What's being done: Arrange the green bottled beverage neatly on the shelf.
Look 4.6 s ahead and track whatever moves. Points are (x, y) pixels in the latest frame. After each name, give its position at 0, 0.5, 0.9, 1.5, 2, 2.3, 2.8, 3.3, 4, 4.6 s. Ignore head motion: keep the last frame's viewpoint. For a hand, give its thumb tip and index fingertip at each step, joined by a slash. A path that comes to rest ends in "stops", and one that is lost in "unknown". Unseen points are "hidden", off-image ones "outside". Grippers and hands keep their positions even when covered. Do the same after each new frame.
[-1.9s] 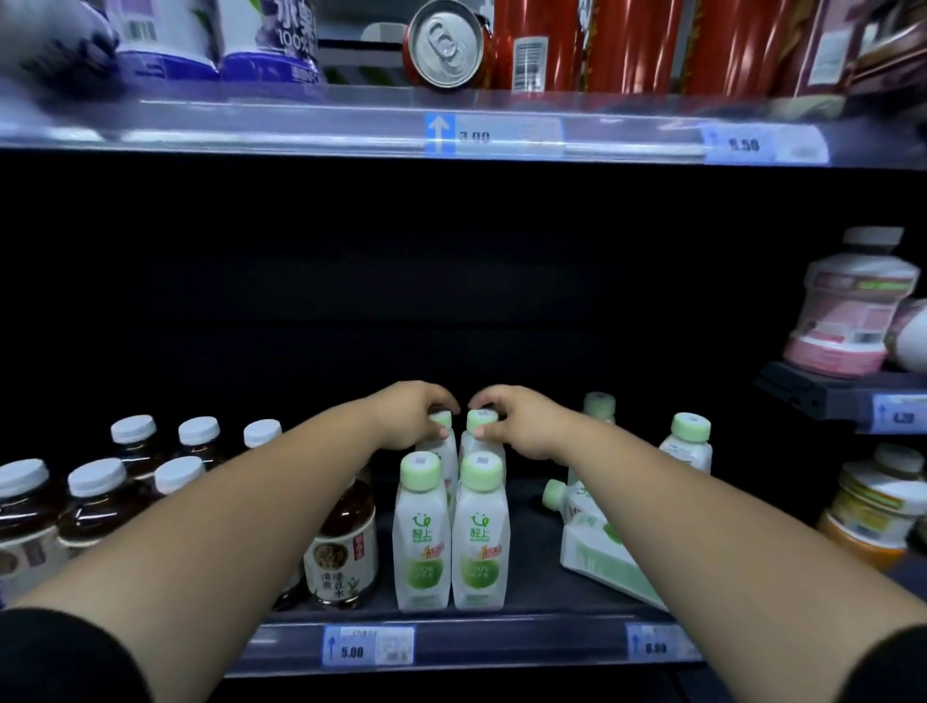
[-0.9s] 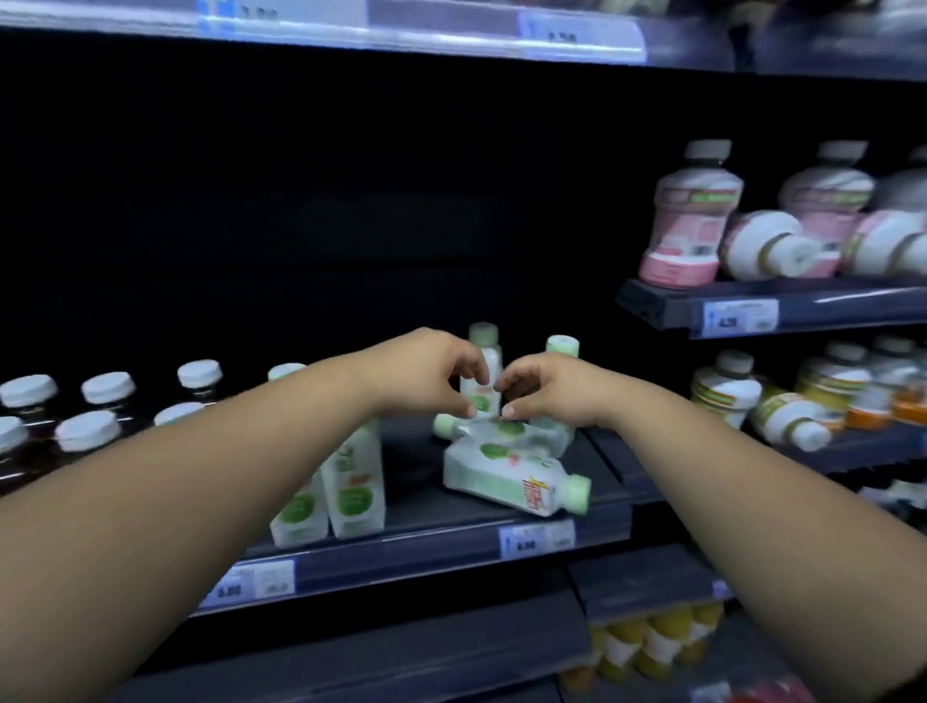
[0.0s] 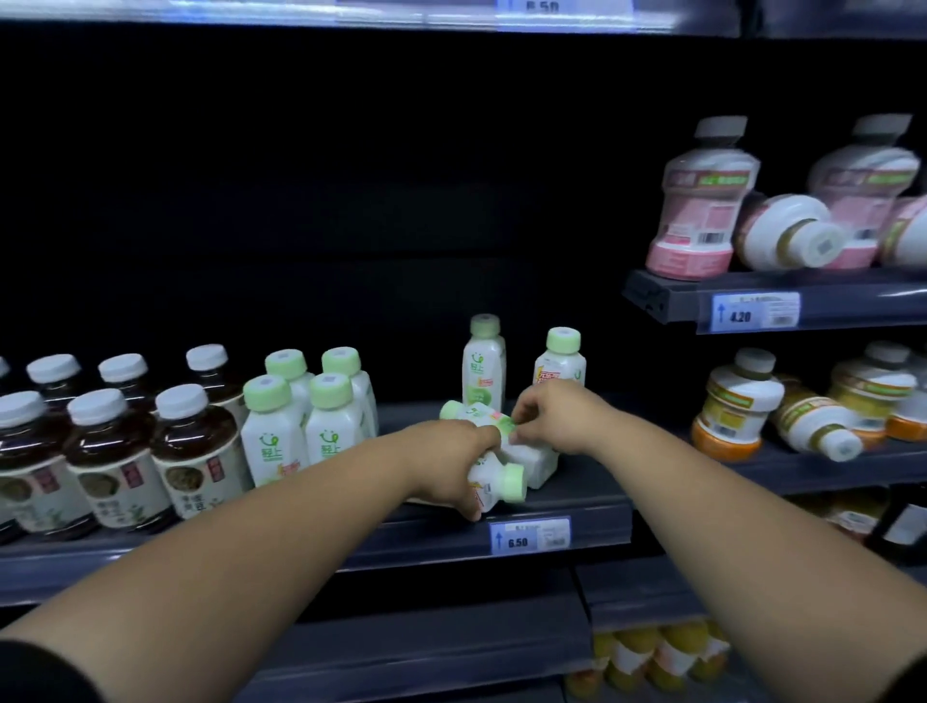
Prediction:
small green-capped bottle: (475, 481) (410, 439) (404, 433) (405, 417) (397, 419) (393, 418) (379, 375) (389, 362) stops
small green-capped bottle: (507, 441) (498, 441) (492, 420) (491, 436) (448, 436) (440, 437) (397, 443) stops
small green-capped bottle: (484, 365) (484, 365) (484, 365) (484, 365) (484, 365) (484, 365) (484, 365) (484, 365) (477, 380) (441, 403)
small green-capped bottle: (559, 370) (559, 370) (559, 370) (559, 370) (559, 370) (559, 370) (559, 370) (559, 370) (555, 391) (496, 416)
left hand: (478, 516)/(493, 454) (433, 419)/(424, 379) (422, 399)/(418, 359) (408, 384)/(417, 343) (411, 366)/(401, 352) (409, 371)/(412, 349) (393, 355)/(403, 352) (452, 334)/(450, 322) (488, 337)/(488, 322) (449, 356)/(462, 339)
right hand: (507, 441)/(514, 428) (493, 451)/(514, 432) (489, 445)/(503, 416) (483, 460)/(490, 381) (435, 439)/(435, 385) (433, 440)/(427, 386) (399, 445)/(392, 387) (496, 379)/(496, 340) (554, 352)/(549, 332) (499, 373)/(492, 356)

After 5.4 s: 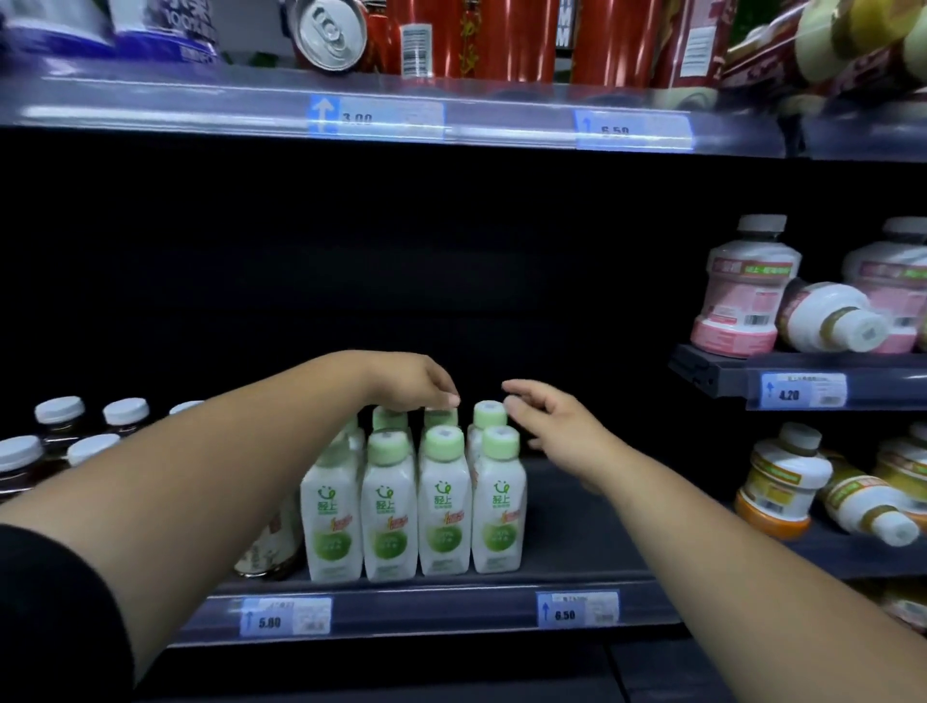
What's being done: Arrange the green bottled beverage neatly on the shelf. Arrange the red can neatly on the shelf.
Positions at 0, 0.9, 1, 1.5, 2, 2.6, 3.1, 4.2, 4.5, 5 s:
red drink can: (330, 32) (330, 32) (330, 32) (330, 32) (330, 32) (330, 32) (330, 32) (330, 32) (347, 15) outside
left hand: (460, 402)/(461, 401) (421, 443)/(416, 401) (415, 448)/(419, 401) (412, 462)/(415, 396) (417, 547)/(443, 438) outside/(807, 672) (716, 261)/outside (330, 46)/outside (400, 52)/(361, 7) outside
right hand: (503, 399)/(498, 381) (409, 475)/(422, 396) (410, 469)/(420, 396) (408, 474)/(422, 395) (466, 540)/(502, 449) outside/(892, 675) outside outside outside (389, 22)/outside

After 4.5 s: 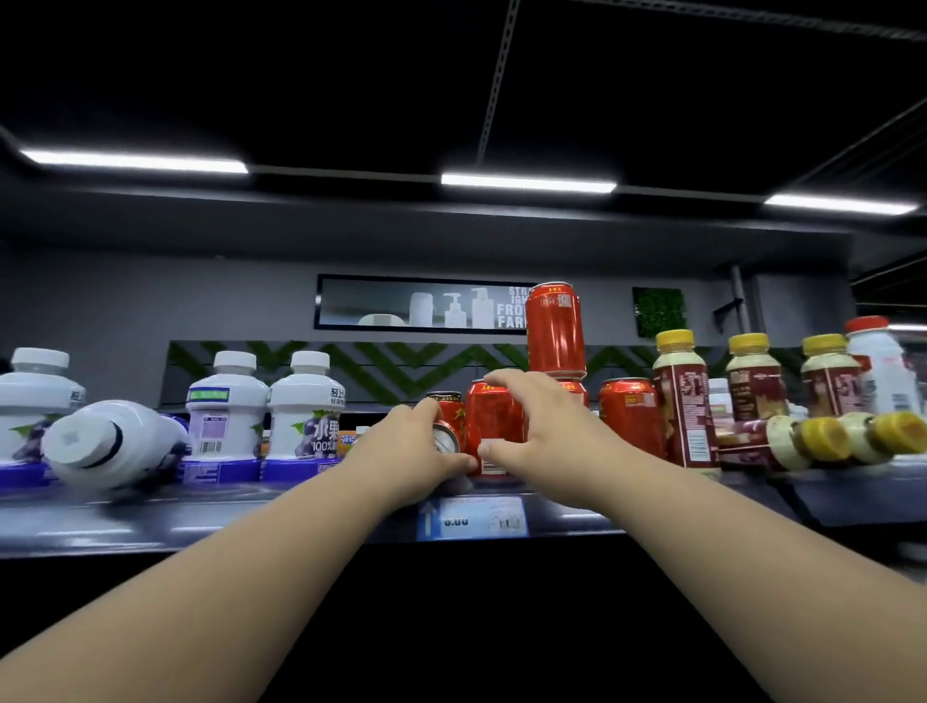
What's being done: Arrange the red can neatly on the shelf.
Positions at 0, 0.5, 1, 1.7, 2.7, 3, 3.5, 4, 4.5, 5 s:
red drink can: (442, 439) (410, 425) stops
red drink can: (494, 426) (484, 426) (466, 428) (463, 425) (474, 434) (474, 434) (474, 434) (474, 434) (467, 428) (467, 432)
red drink can: (555, 330) (555, 330) (555, 330) (555, 330) (555, 330) (555, 334) (542, 326) (511, 344) (511, 410) (513, 427)
left hand: (483, 464)/(447, 425) (426, 388)/(394, 355) (433, 439)/(384, 375) (428, 441)/(377, 368) (469, 440)/(442, 363) (513, 401)/(489, 335) (531, 371)/(499, 304) (541, 364)/(503, 310) (486, 437)/(467, 380) (494, 445)/(472, 377)
right hand: (476, 440)/(482, 366) (475, 446)/(484, 360) (442, 438)/(497, 378) (439, 449)/(492, 383) (487, 419)/(507, 357) (553, 347)/(575, 291) (535, 321)/(566, 260) (509, 309)/(506, 291) (491, 374)/(503, 362) (494, 391)/(515, 381)

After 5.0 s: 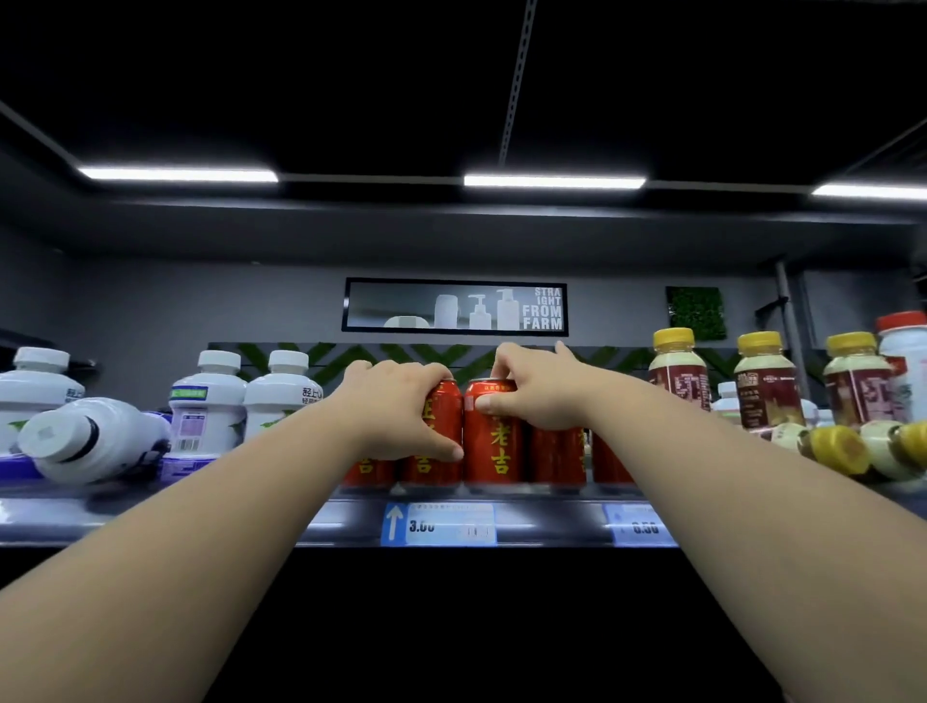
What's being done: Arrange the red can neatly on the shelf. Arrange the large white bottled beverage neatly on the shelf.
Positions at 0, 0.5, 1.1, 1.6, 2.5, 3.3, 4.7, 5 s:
red drink can: (610, 457) (610, 457) (610, 457) (626, 435) (627, 433) (619, 432) stops
left hand: (469, 449)/(453, 378) (532, 450)/(503, 362) (546, 444)/(515, 357) (595, 448)/(563, 360) (589, 432)/(563, 373) (434, 481)/(402, 403) (264, 508)/(265, 433) (179, 485)/(192, 419)
right hand: (470, 392)/(496, 382) (536, 403)/(523, 374) (539, 403)/(539, 379) (617, 399)/(583, 377) (611, 398)/(619, 380) (454, 476)/(483, 401) (279, 490)/(299, 400) (220, 467)/(254, 386)

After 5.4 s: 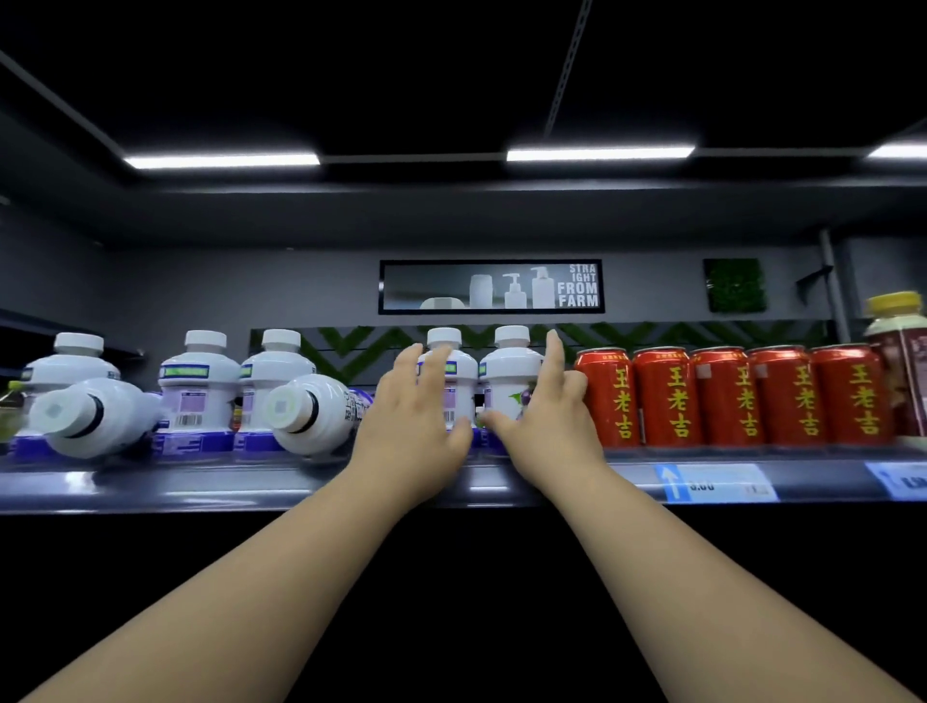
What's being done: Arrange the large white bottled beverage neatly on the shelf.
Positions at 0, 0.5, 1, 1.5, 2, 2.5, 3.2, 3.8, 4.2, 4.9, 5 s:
large white and purple bottle: (316, 415) (316, 415) (316, 415) (316, 415) (316, 415) (316, 415) (316, 415) (343, 389) (366, 388) (387, 388) (385, 388)
left hand: (465, 418)/(445, 347) (464, 406)/(392, 357) (461, 414)/(399, 386) (477, 422)/(407, 379) (471, 423)/(419, 396) (474, 425)/(424, 399) (359, 476)/(346, 428) (271, 462)/(277, 408) (342, 439)/(331, 375) (415, 419)/(345, 356) (413, 418)/(345, 353)
right hand: (481, 410)/(555, 332) (483, 425)/(545, 339) (482, 424)/(542, 345) (482, 422)/(551, 343) (492, 421)/(559, 349) (495, 421)/(553, 361) (427, 465)/(450, 378) (289, 418)/(322, 357) (330, 379)/(367, 356) (428, 429)/(461, 370) (428, 429)/(458, 370)

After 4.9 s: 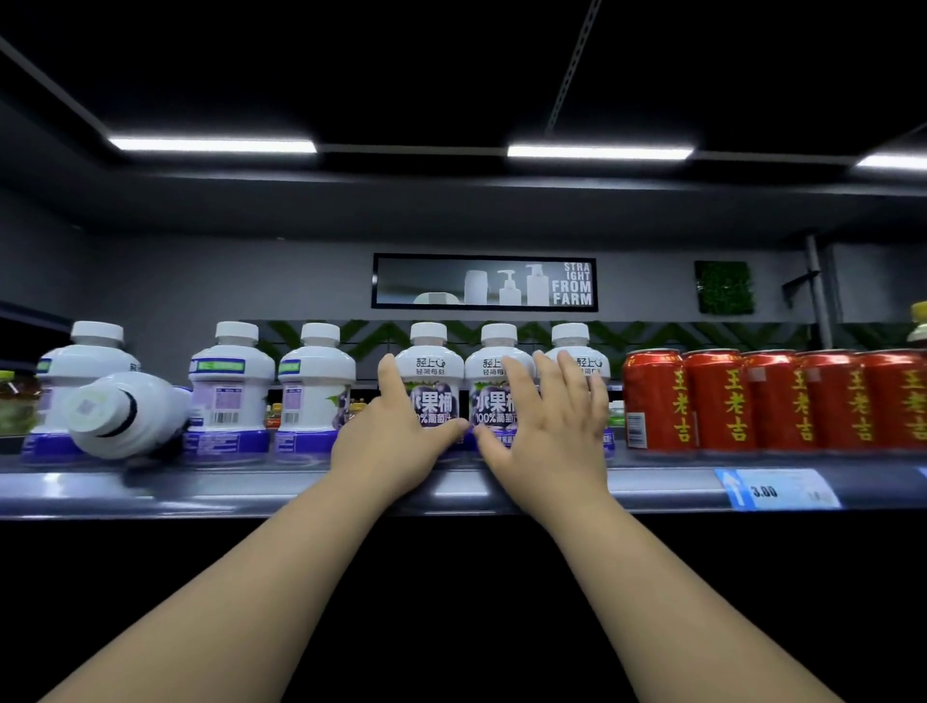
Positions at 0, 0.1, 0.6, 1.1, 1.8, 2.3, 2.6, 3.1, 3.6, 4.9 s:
large white and purple bottle: (314, 388) (314, 388) (314, 388) (306, 387) (334, 388) (356, 388) (355, 386) (351, 387) (343, 387) (334, 389)
large white and purple bottle: (127, 415) (127, 415) (127, 415) (127, 415) (127, 415) (127, 415) (127, 415) (127, 415) (127, 415) (151, 383)
left hand: (466, 419)/(389, 351) (465, 417)/(389, 348) (347, 439)/(320, 369) (271, 453)/(286, 380) (362, 424)/(307, 354) (387, 420)/(320, 370) (380, 418)/(316, 361) (374, 418)/(305, 353) (356, 433)/(310, 356) (164, 360)/(116, 320)
right hand: (482, 429)/(512, 368) (482, 429)/(509, 368) (363, 448)/(376, 392) (281, 428)/(360, 341) (383, 431)/(401, 362) (385, 411)/(461, 351) (390, 411)/(466, 353) (389, 411)/(494, 358) (373, 431)/(428, 372) (181, 433)/(271, 328)

